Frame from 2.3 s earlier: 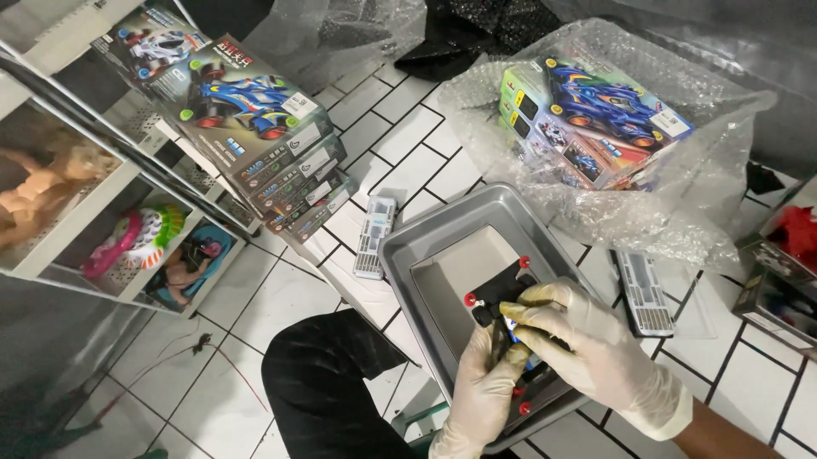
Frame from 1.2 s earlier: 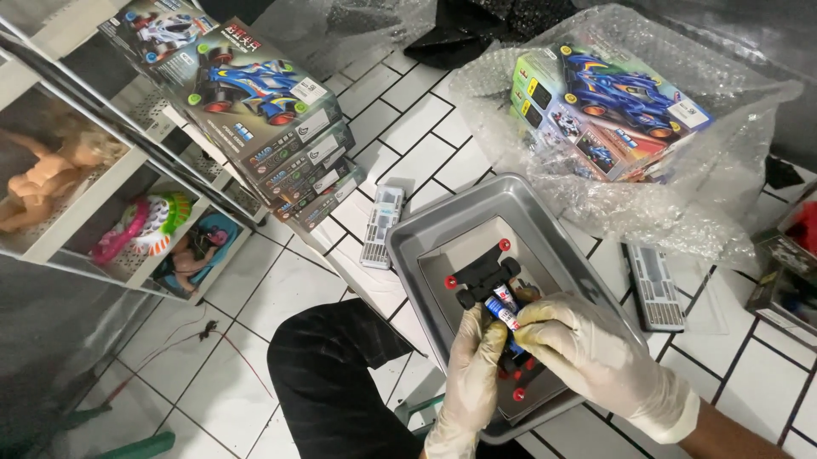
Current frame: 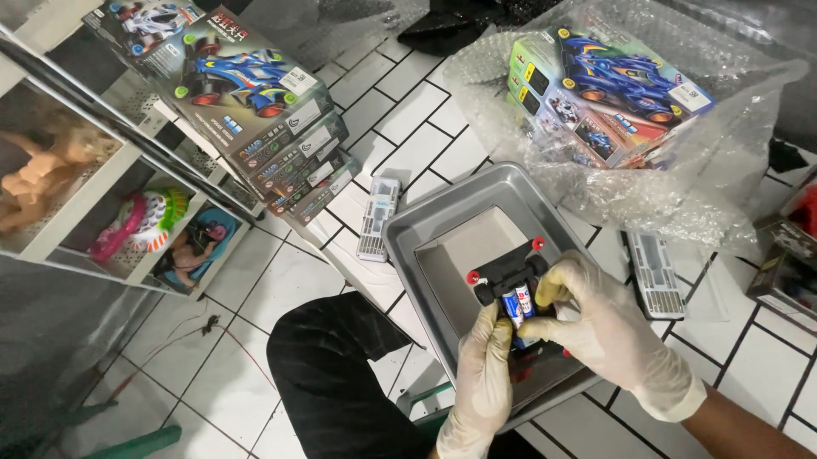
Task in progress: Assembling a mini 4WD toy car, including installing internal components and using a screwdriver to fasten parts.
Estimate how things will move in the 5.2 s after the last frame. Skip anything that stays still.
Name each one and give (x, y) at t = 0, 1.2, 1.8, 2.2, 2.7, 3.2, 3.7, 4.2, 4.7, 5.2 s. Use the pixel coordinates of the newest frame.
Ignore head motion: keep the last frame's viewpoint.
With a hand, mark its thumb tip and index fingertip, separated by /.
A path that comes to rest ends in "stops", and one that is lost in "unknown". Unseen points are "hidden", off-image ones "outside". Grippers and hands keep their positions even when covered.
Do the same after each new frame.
black toy car chassis: (518, 307) (514, 301) (512, 304) (509, 302) (507, 304) (508, 305) (508, 310) (518, 320) (531, 321) (530, 321)
blue and white AA battery: (512, 306) (506, 301) (507, 304) (504, 299) (501, 301) (501, 302) (499, 310) (509, 324) (522, 334) (522, 335)
blue and white AA battery: (525, 301) (519, 297) (518, 295) (515, 292) (513, 293) (513, 295) (513, 307) (524, 326) (537, 335) (537, 336)
small red guide roller: (472, 277) (465, 267) (464, 262) (463, 259) (461, 262) (462, 264) (459, 275) (470, 289) (489, 300) (490, 302)
small red guide roller: (537, 242) (529, 241) (526, 240) (523, 239) (520, 241) (524, 243) (531, 252) (552, 275) (570, 284) (571, 284)
left hand: (506, 324)/(523, 298) (507, 321)/(519, 294) (501, 329)/(501, 290) (504, 328)/(512, 288) (505, 327)/(512, 292) (507, 327)/(515, 297) (506, 329)/(511, 313) (518, 341)/(522, 325) (532, 350)/(536, 325) (535, 349)/(540, 332)
right hand: (527, 336)/(547, 294) (528, 330)/(540, 295) (526, 326)/(525, 295) (518, 324)/(523, 307) (530, 324)/(519, 310) (532, 323)/(517, 306) (531, 339)/(527, 313) (547, 323)/(549, 254) (540, 330)/(533, 271) (536, 331)/(533, 285)

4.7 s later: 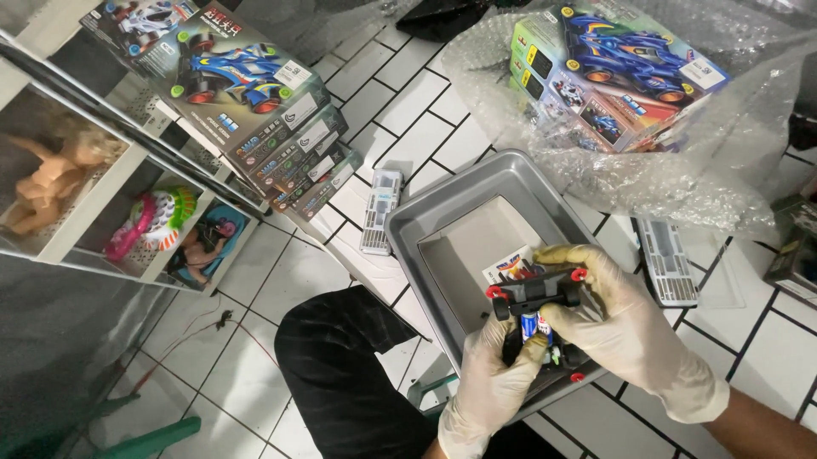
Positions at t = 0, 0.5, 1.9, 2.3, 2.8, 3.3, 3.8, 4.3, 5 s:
black toy car chassis: (537, 312) (537, 313) (542, 310) (501, 301) (519, 310) (502, 308) (488, 296) (505, 306) (496, 307)
blue and white AA battery: (529, 326) (528, 327) (530, 324) (493, 307) (495, 309) (497, 311) (499, 313) (508, 324) (556, 298)
blue and white AA battery: (544, 328) (544, 329) (545, 326) (508, 303) (507, 303) (506, 302) (505, 302) (505, 307) (504, 314)
small red guide roller: (494, 292) (495, 294) (500, 287) (457, 279) (469, 301) (483, 326) (464, 312) (475, 299) (463, 296)
small red guide roller: (578, 274) (579, 274) (583, 278) (530, 255) (521, 253) (510, 251) (499, 248) (522, 259) (511, 254)
left hand: (539, 343)/(542, 317) (542, 342)/(547, 324) (540, 342)/(545, 314) (510, 317)/(508, 295) (526, 333)/(521, 287) (515, 323)/(511, 293) (497, 322)/(482, 271) (500, 325)/(511, 282) (491, 318)/(501, 279)
right hand: (547, 322)/(539, 261) (544, 323)/(540, 276) (554, 319)/(542, 262) (551, 310)/(539, 262) (563, 292)/(572, 275) (544, 319)/(546, 295) (520, 325)/(523, 293) (520, 348)/(512, 304) (554, 318)/(543, 293)

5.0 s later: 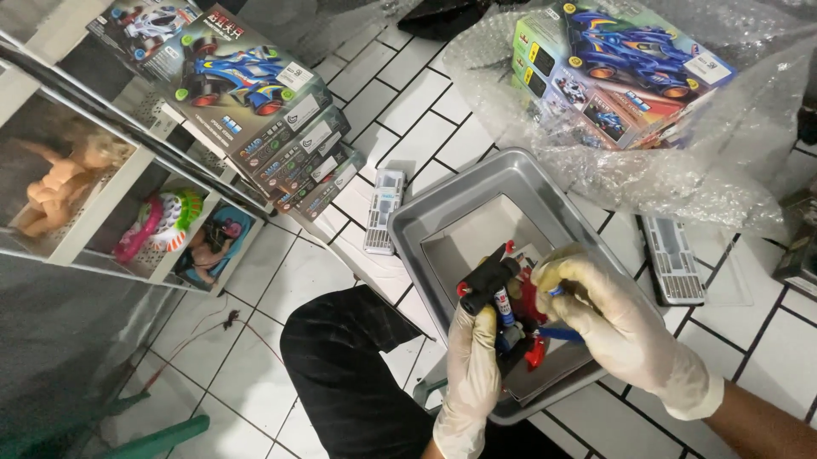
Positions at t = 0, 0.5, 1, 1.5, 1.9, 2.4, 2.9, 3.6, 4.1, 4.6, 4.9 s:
black toy car chassis: (495, 300) (498, 306) (490, 295) (483, 297) (480, 300) (485, 299) (482, 302) (509, 312) (514, 309) (494, 303) (488, 299)
blue and white AA battery: (555, 291) hidden hidden hidden hidden hidden hidden (665, 278) stops
blue and white AA battery: (503, 306) (502, 310) (506, 293) (648, 227) (649, 238) (650, 250) (649, 251) stops
small red guide roller: (462, 289) (464, 272) (457, 258) (436, 264) (433, 265) (436, 267) (434, 270) (477, 308) (515, 341) (493, 327) (491, 327)
small red guide roller: (509, 247) (509, 249) (494, 239) (482, 231) (482, 233) (488, 236) (491, 240) (521, 266) (525, 265) (501, 258) (490, 252)
small silver motor: (511, 337) (506, 331) (501, 326) (497, 321) (494, 323) (496, 325) (493, 330) hidden hidden hidden hidden
left hand: (491, 311)/(500, 272) (489, 305)/(508, 283) (486, 295)/(500, 275) (474, 293)/(489, 281) (467, 293)/(485, 278) (475, 297)/(483, 284) (475, 296)/(492, 283) (524, 335)/(511, 271) (534, 333)/(517, 269) (515, 318)/(493, 263) (504, 312)/(480, 255)
right hand: (553, 311)/(542, 285) (529, 324)/(508, 297) (531, 318)/(508, 303) (654, 235)/(658, 222) (655, 242)/(654, 239) (664, 279)/(661, 243) (667, 266)/(672, 241) (533, 280)/(528, 260) (541, 271)/(536, 248) (532, 273)/(534, 254) (530, 304)/(524, 287)

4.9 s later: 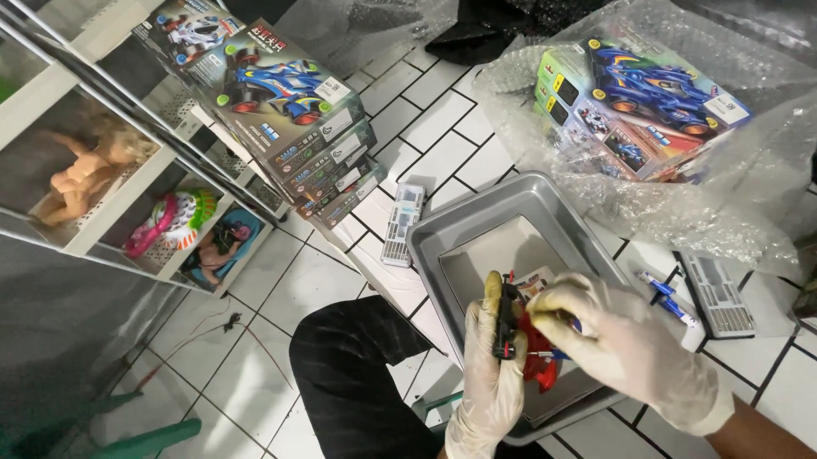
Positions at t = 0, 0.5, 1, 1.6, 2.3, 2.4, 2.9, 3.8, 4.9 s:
black toy car chassis: (506, 321) (515, 327) (518, 321) (519, 318) (529, 324) (528, 327) (497, 320) (473, 317) (469, 336)
small red guide roller: (508, 349) (529, 346) (534, 337) (517, 315) (500, 294) stops
small red guide roller: (511, 275) (513, 268) (517, 262) (528, 272) (541, 282) (542, 284) (526, 292) (510, 280) (510, 280)
left hand: (521, 335)/(499, 277) (542, 318)/(519, 275) (544, 319)/(518, 266) (550, 320)/(518, 263) (541, 340)/(532, 287) (540, 337)/(535, 289) (517, 334)/(487, 276) (453, 316)/(480, 298) (466, 352)/(443, 301)
right hand: (544, 329)/(539, 311) (542, 362)/(536, 339) (553, 346)/(549, 314) (538, 354)/(533, 304) (548, 307)/(549, 265) (552, 300)/(554, 273) (541, 311)/(537, 281) (520, 359)/(512, 325) (504, 368)/(504, 317)

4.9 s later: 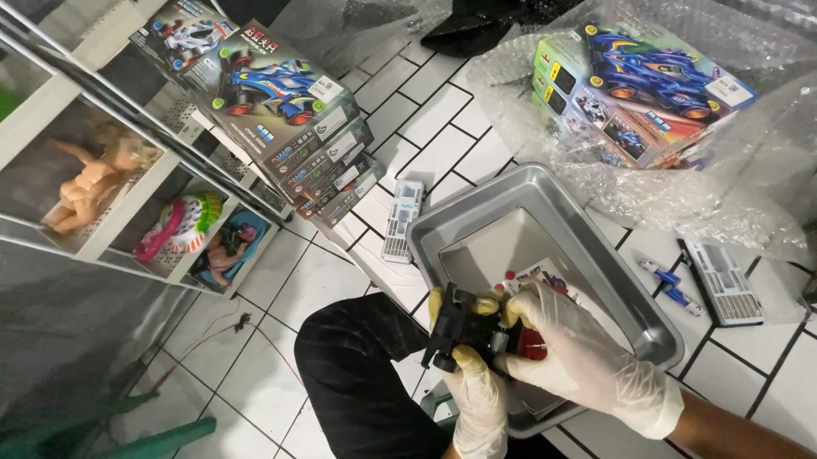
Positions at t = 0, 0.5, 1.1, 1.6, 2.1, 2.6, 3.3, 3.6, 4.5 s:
black toy car chassis: (467, 331) (463, 326) (459, 318) (469, 315) (467, 317) (466, 317) (478, 316) stops
left hand: (464, 348)/(442, 297) (449, 341)/(433, 283) (435, 320)/(465, 285) (449, 317)/(476, 295) (447, 318)/(446, 282) (443, 316)/(469, 287) (468, 315)/(481, 285) (490, 317)/(489, 282) (468, 312)/(487, 286)
right hand: (505, 362)/(503, 312) (504, 360)/(506, 335) (512, 340)/(487, 316) (512, 342)/(493, 328) (555, 319)/(537, 288) (523, 342)/(486, 323) (522, 343)/(503, 332) (545, 358)/(511, 343) (521, 350)/(512, 323)

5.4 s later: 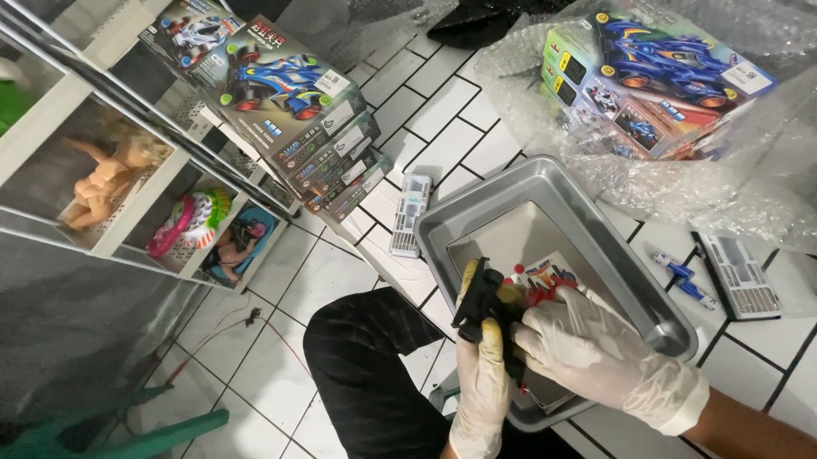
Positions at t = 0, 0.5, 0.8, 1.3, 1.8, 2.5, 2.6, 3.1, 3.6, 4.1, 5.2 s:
black toy car chassis: (493, 316) (493, 321) (493, 321) (493, 324) (484, 318) (486, 304) (486, 303) (494, 298) (501, 302) (523, 260) (495, 299)
left hand: (496, 323)/(478, 274) (478, 314)/(499, 288) (479, 312)/(505, 285) (472, 315)/(489, 292) (450, 309)/(485, 293) (511, 326)/(507, 288) (514, 329)/(507, 290) (532, 342)/(523, 292) (541, 355)/(531, 319) (519, 336)/(521, 313) (518, 313)/(528, 299)
right hand: (528, 345)/(522, 328) (539, 349)/(517, 333) (540, 355)/(508, 341) (558, 339)/(551, 317) (544, 335)/(535, 303) (549, 320)/(532, 296) (547, 325)/(531, 299) (551, 328)/(537, 295) (551, 323)/(545, 300) (580, 281)/(576, 251) (547, 301)/(541, 287)

